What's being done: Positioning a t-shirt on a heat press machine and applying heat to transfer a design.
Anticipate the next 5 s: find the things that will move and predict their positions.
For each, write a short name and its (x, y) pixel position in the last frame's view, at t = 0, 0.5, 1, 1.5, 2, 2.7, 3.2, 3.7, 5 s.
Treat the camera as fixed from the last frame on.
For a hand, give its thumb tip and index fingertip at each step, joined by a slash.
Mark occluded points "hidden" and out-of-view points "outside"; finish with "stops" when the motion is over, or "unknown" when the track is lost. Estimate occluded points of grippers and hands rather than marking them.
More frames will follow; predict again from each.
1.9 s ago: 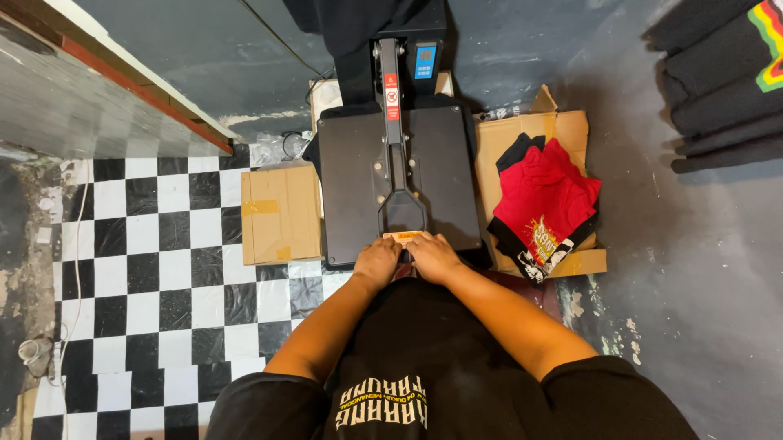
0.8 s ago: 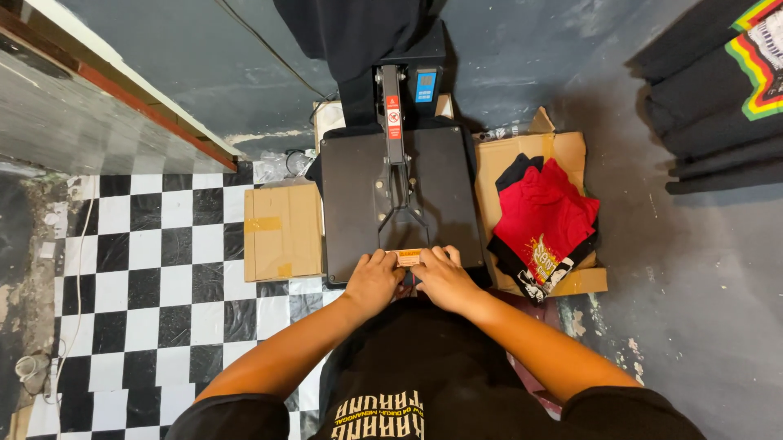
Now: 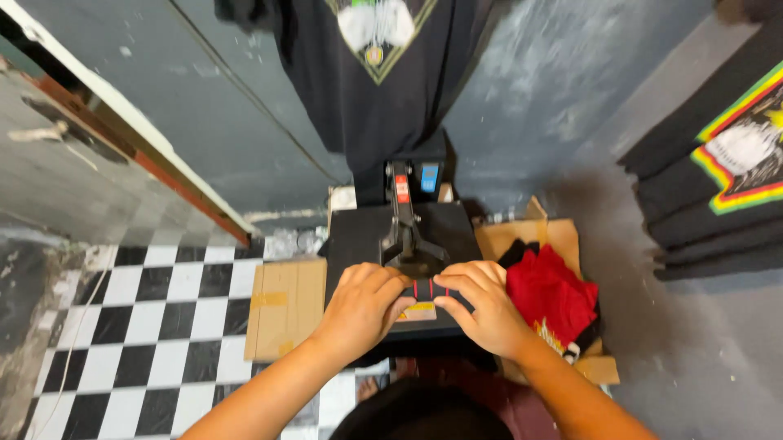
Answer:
heat press upper platen with lever handle: (404, 251) (413, 225) (410, 220) (400, 256) stops
black Metallica t-shirt: hidden (415, 355) (415, 355) (415, 355) (415, 355) (415, 355) (412, 431) (408, 418) (412, 425)
left hand: (416, 300)/(408, 283) (415, 173)/(401, 153) (403, 176)/(393, 146) (400, 274)/(370, 233) (396, 358)/(373, 323) (404, 409)/(395, 382) (341, 392)/(318, 377) (319, 381)/(313, 382) (330, 386)/(318, 387)
right hand: (437, 300)/(436, 282) (444, 170)/(456, 152) (436, 174)/(451, 141) (436, 276)/(452, 241) (426, 354)/(435, 328) (420, 408)/(419, 382) (464, 383)/(478, 367) (473, 378)/(482, 372) (472, 382)/(481, 376)

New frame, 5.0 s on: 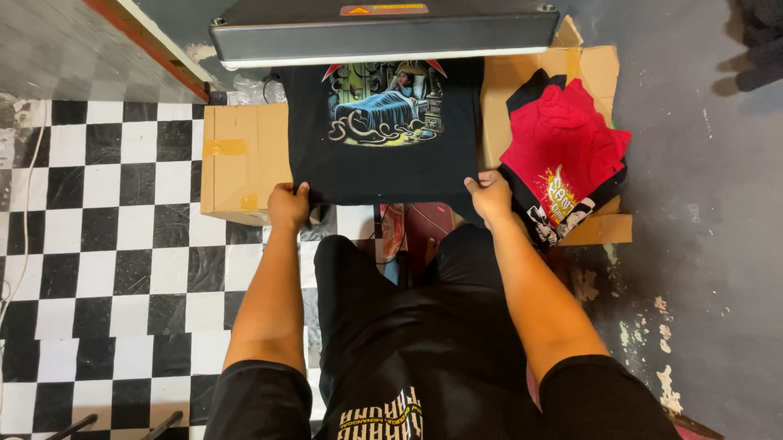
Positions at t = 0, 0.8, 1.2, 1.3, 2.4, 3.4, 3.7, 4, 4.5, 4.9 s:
black Metallica t-shirt: (384, 120) (382, 159) (381, 174) (382, 164) (382, 104) (368, 65) (355, 18) outside stops
left hand: (305, 185)/(293, 189) (303, 241)/(286, 235) (376, 206)/(371, 180) (359, 217)/(351, 189) (327, 251)/(306, 216) (368, 196)/(358, 154) (375, 201)/(374, 157) (373, 208)/(374, 158) (375, 176)/(376, 151) (394, 89)/(391, 59)
right hand: (468, 179)/(479, 176) (477, 238)/(490, 230) (402, 211)/(408, 180) (422, 212)/(429, 184) (468, 246)/(471, 214) (415, 192)/(420, 158) (405, 191)/(405, 157) (404, 191)/(405, 158) (413, 165)/(414, 138) (430, 86)/(424, 55)

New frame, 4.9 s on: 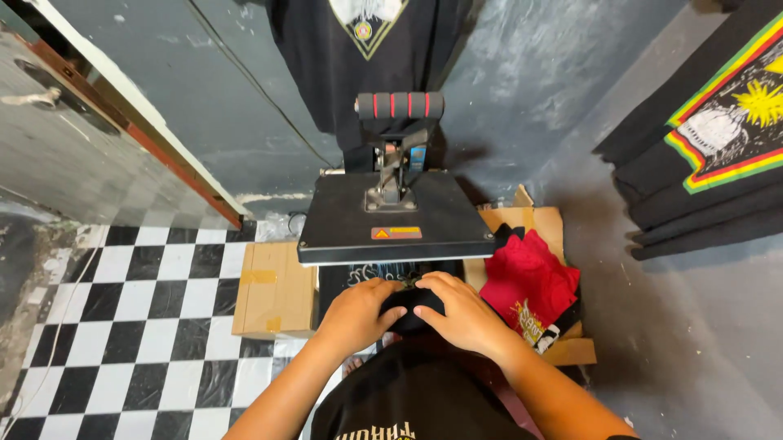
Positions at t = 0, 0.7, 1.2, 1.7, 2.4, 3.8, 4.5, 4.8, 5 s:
heat press upper platen with lever handle: (393, 208) (393, 208) (395, 216) (394, 266) (394, 275) stops
left hand: (399, 313)/(398, 290) (399, 138)/(390, 79) (390, 152)/(385, 111) (384, 339)/(377, 322) (380, 340)/(378, 339) (377, 333)/(376, 332) (378, 340)/(384, 339) stops
right hand: (422, 310)/(418, 286) (412, 145)/(422, 89) (419, 154)/(417, 120) (416, 339)/(422, 323) (402, 355)/(397, 339) (402, 356)/(395, 337) (402, 353)/(397, 336) (401, 341)/(396, 336) (402, 339)/(396, 334)

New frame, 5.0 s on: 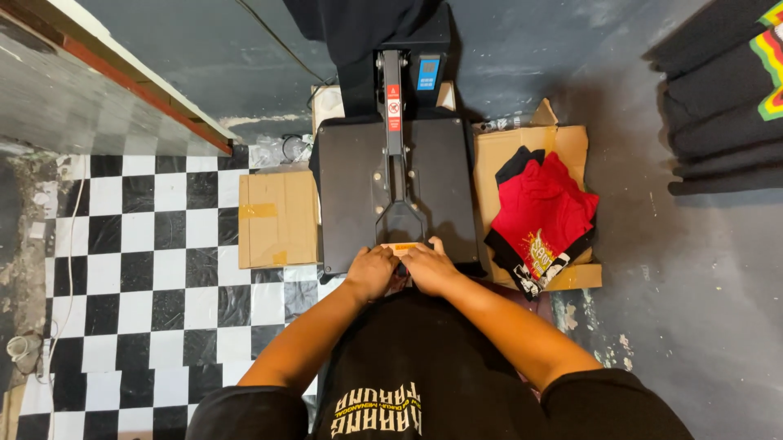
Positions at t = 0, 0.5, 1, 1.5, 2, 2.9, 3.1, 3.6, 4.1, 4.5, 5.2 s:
heat press upper platen with lever handle: (396, 193) (401, 186) (410, 152) (422, 111) (404, 139) stops
black Metallica t-shirt: (413, 230) (413, 230) (413, 230) (413, 230) (413, 230) (413, 230) (406, 217) (411, 226) (425, 257) (433, 269) (432, 275)
left hand: (390, 268)/(394, 264) (403, 275)/(399, 259) (424, 144)/(415, 124) (426, 18)/outside (396, 147)/(362, 100) (347, 260)/(330, 246) (330, 247)/(307, 246) (327, 251)/(320, 257) (312, 233)/(310, 237) (332, 236)/(322, 238) (327, 250)/(324, 239)
right hand: (413, 267)/(406, 261) (424, 275)/(421, 261) (456, 148)/(458, 123) (477, 17)/outside (452, 157)/(468, 110) (464, 245)/(472, 227) (468, 236)/(484, 223) (484, 236)/(491, 237) (516, 211)/(528, 216) (529, 230)/(529, 225) (526, 223)/(515, 216)

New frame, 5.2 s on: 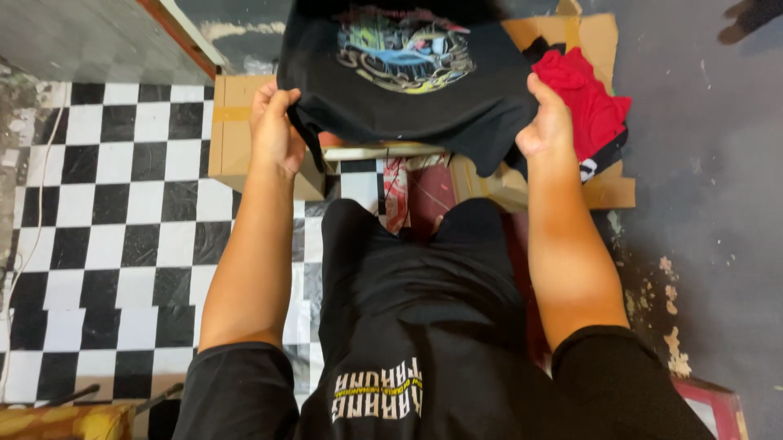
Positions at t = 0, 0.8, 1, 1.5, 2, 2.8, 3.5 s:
black Metallica t-shirt: (404, 64) (389, 111) (404, 120) (395, 133) (402, 133) (401, 150) (397, 148)
left hand: (291, 96)/(287, 84) (301, 174)/(297, 173) (311, 179)/(314, 174) (294, 169)/(297, 156) (279, 161)/(281, 157) (271, 174)/(260, 156) (242, 153)/(233, 140)
right hand: (532, 78)/(518, 73) (489, 144)/(487, 159) (520, 149)/(519, 134) (490, 158)/(489, 153) (526, 149)/(528, 148) (535, 154)/(545, 143) (572, 130)/(580, 120)

